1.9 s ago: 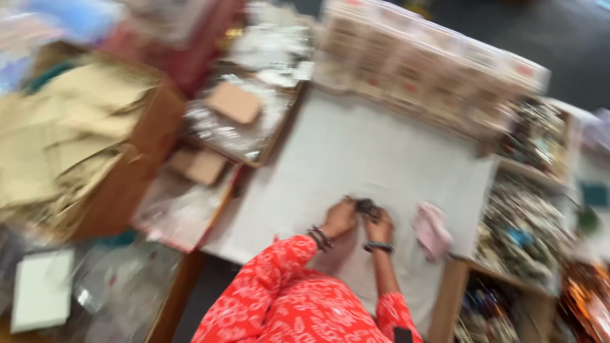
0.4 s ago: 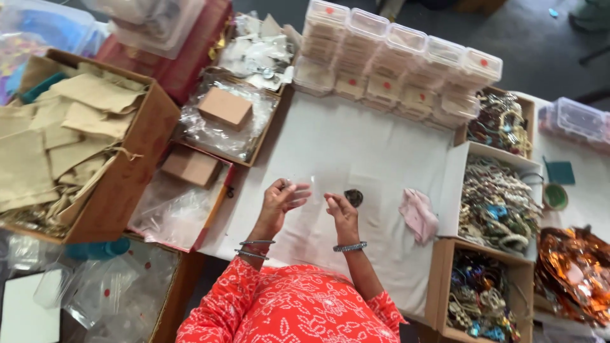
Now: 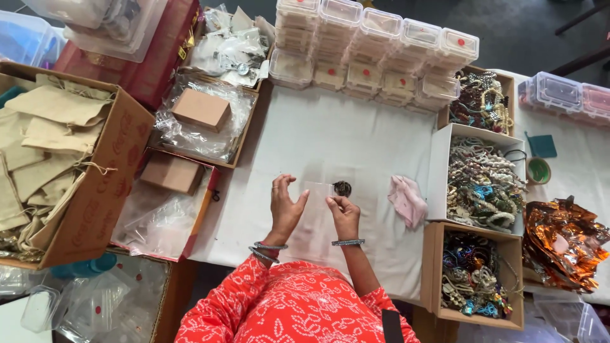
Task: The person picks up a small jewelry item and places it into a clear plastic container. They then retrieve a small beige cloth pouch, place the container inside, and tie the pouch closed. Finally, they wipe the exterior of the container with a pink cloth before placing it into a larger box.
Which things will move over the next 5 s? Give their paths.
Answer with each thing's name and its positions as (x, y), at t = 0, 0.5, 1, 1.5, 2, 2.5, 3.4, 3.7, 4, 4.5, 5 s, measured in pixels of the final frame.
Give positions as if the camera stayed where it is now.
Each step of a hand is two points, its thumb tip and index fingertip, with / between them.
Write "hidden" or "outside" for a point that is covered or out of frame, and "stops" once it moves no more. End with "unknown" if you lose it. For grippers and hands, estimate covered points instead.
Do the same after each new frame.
dark beaded bracelet bundle: (342, 189) (342, 189) (342, 189) (342, 189) (342, 189) (342, 189) (341, 189) (341, 190) (343, 192) (343, 195) (355, 197)
small clear plastic bag: (317, 195) (324, 204) (325, 209) (326, 207) (330, 204) (331, 203) (314, 197) stops
left hand: (310, 193)/(296, 181) (324, 198)/(322, 201) (325, 201)/(321, 205) (325, 198)/(321, 201) (332, 211)/(327, 176) (335, 216)/(334, 190) (325, 208)/(315, 186) stops
right hand: (329, 199)/(328, 198) (328, 206)/(325, 200) (330, 206)/(327, 205) (328, 208)/(327, 205) (333, 209)/(334, 209) (336, 208)/(337, 207) (348, 189)/(348, 180) (352, 192)/(333, 183) (349, 195)/(342, 187) (348, 197)/(346, 190) (354, 198)/(357, 193)

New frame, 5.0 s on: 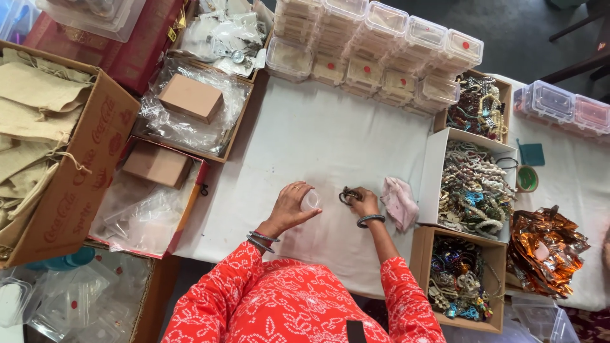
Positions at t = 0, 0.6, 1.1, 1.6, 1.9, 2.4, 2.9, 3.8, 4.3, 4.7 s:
dark beaded bracelet bundle: (349, 195) (353, 192) (341, 196) (332, 200) (329, 197) (329, 196) (336, 194) (330, 202) (330, 201) (324, 195)
small clear plastic bag: (311, 199) (324, 196) (328, 197) (328, 201) (326, 198) (329, 197) stops
left hand: (320, 212)/(311, 188) (332, 208)/(325, 184) (335, 209)/(330, 182) (337, 214)/(333, 194) (337, 208)/(330, 191) (337, 206)/(333, 188) (334, 209)/(330, 170) (329, 196)/(332, 190) (331, 205)/(335, 190) (331, 200)/(330, 178)
right hand: (348, 197)/(351, 192) (353, 194)/(353, 187) (342, 197)/(341, 190) (336, 203)/(337, 199) (335, 201)/(336, 192) (337, 195)/(335, 187) (345, 193)/(345, 193) (344, 199)/(343, 198) (340, 200)/(343, 189) (334, 205)/(337, 196)

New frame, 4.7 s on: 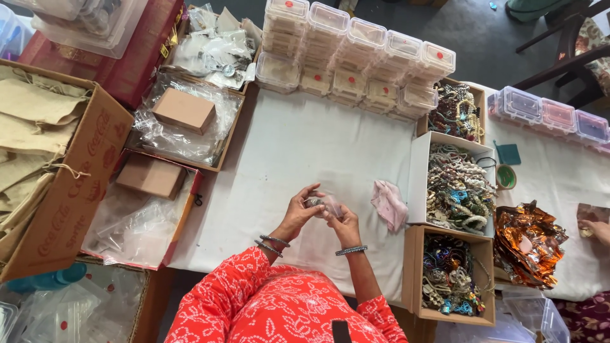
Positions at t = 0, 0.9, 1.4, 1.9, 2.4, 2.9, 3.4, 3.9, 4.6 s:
dark beaded bracelet bundle: (315, 203) (324, 204) (323, 203) (320, 209) (317, 198) (325, 198) stops
small clear plastic bag: (325, 205) (327, 205) (325, 203) (323, 206) (320, 197) (330, 197) stops
left hand: (323, 207)/(321, 186) (321, 207)/(322, 205) (320, 205)/(321, 202) (318, 201)/(320, 205) (294, 196)/(286, 189) outside (70, 118)/(51, 102) outside outside
right hand: (326, 212)/(329, 203) (331, 207)/(332, 200) (325, 206)/(323, 203) (325, 204)/(323, 202) (320, 194)/(320, 193) (324, 194)/(340, 188) (332, 196)/(341, 190) stops

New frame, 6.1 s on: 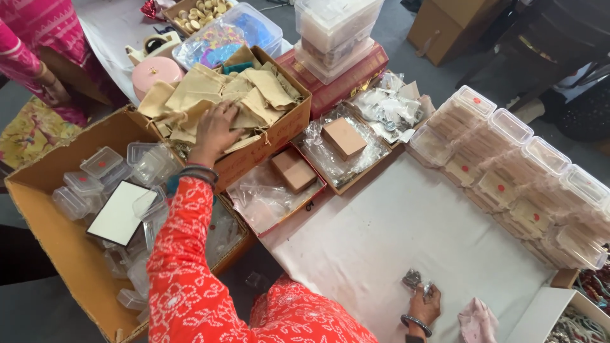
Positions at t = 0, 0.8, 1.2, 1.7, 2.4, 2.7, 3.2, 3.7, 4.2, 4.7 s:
dark beaded bracelet bundle: (412, 279) (415, 279) (414, 280) (404, 281) (407, 287) (407, 287) (407, 287) (407, 287) (404, 285) (398, 272)
small clear plastic bag: (418, 282) (420, 282) (420, 283) (410, 283) (410, 291) (410, 291) (410, 291) (410, 291) (407, 287) (402, 274)
small beige drawstring pouch: hidden (225, 87) (243, 86) (279, 138) (366, 260) (366, 256) (367, 258) (375, 258) stops
left hand: (245, 135)/(238, 105) (217, 94)/(212, 87) (225, 93)/(225, 84) (272, 127)/(277, 124) (367, 234)/(371, 223) (386, 276)/(375, 265) (381, 272)/(377, 270) (380, 263)/(375, 264) stops
right hand: (421, 283)/(429, 283) (423, 283)/(432, 282) (422, 283)/(431, 283) (412, 289)/(432, 286) (381, 278)/(382, 274) (384, 291)/(386, 286) (386, 283)/(388, 279) (396, 285)/(401, 286) (410, 289)/(417, 295) (404, 279)/(406, 283)

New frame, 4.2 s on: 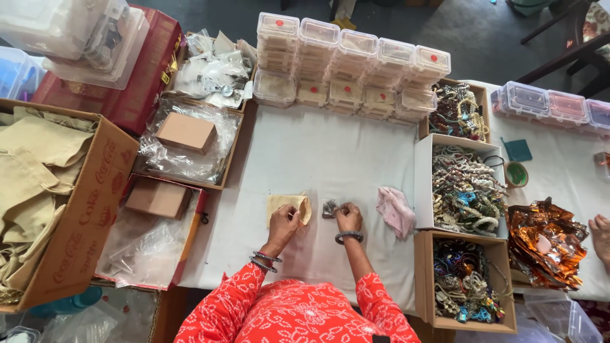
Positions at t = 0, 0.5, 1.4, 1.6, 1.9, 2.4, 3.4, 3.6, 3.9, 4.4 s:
dark beaded bracelet bundle: (330, 209) (314, 206) hidden hidden hidden hidden hidden hidden hidden hidden
small clear plastic bag: (333, 209) (318, 206) (315, 208) (311, 211) hidden hidden hidden hidden hidden hidden
small beige drawstring pouch: (289, 210) (288, 209) (288, 206) (289, 211) (282, 215) (290, 223) (296, 226) (290, 224) (303, 219) (307, 237)
left hand: (299, 211)/(295, 214) (299, 210)/(297, 212) (305, 215)/(302, 215) (305, 216)/(301, 216) (306, 216)/(302, 216) (292, 216)/(283, 216) (302, 219)/(306, 218) (295, 209)/(301, 210) (292, 207)/(289, 188) (299, 230)/(299, 227)
right hand: (335, 208)/(343, 208) (322, 208)/(326, 210) (310, 211)/(314, 210) (307, 215)/(310, 213) (307, 214)/(303, 216) (301, 221)/(292, 219) (299, 225)/(303, 227) (300, 224)/(300, 220) (307, 226)/(308, 223) (315, 230)/(316, 220)

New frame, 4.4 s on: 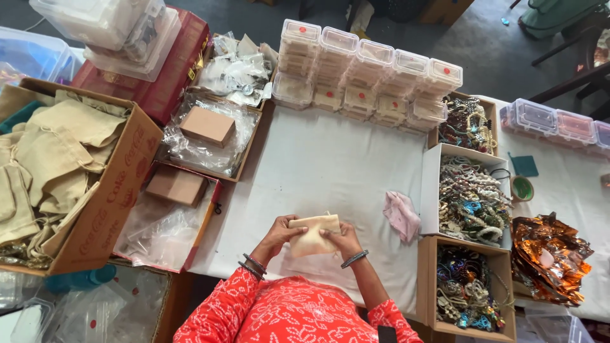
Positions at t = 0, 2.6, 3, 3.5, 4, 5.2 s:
small beige drawstring pouch: (314, 235) (345, 208) (347, 187) (361, 174) stops
clear plastic container with red dot: hidden (182, 286) (306, 219) (320, 214) stops
pink cloth: (401, 216) (401, 216) (401, 216) (395, 215) (310, 226) (334, 207)
left hand: (307, 228)/(306, 226) (227, 277)/(206, 262) (313, 232)/(297, 202) (316, 240)/(297, 203) (309, 232)/(300, 211) (315, 236)/(306, 210)
right hand: (322, 229)/(323, 220) (348, 220)/(367, 218) (348, 188)/(352, 182) (389, 222)/(394, 213) (314, 234)/(310, 219) (332, 218)/(335, 204)

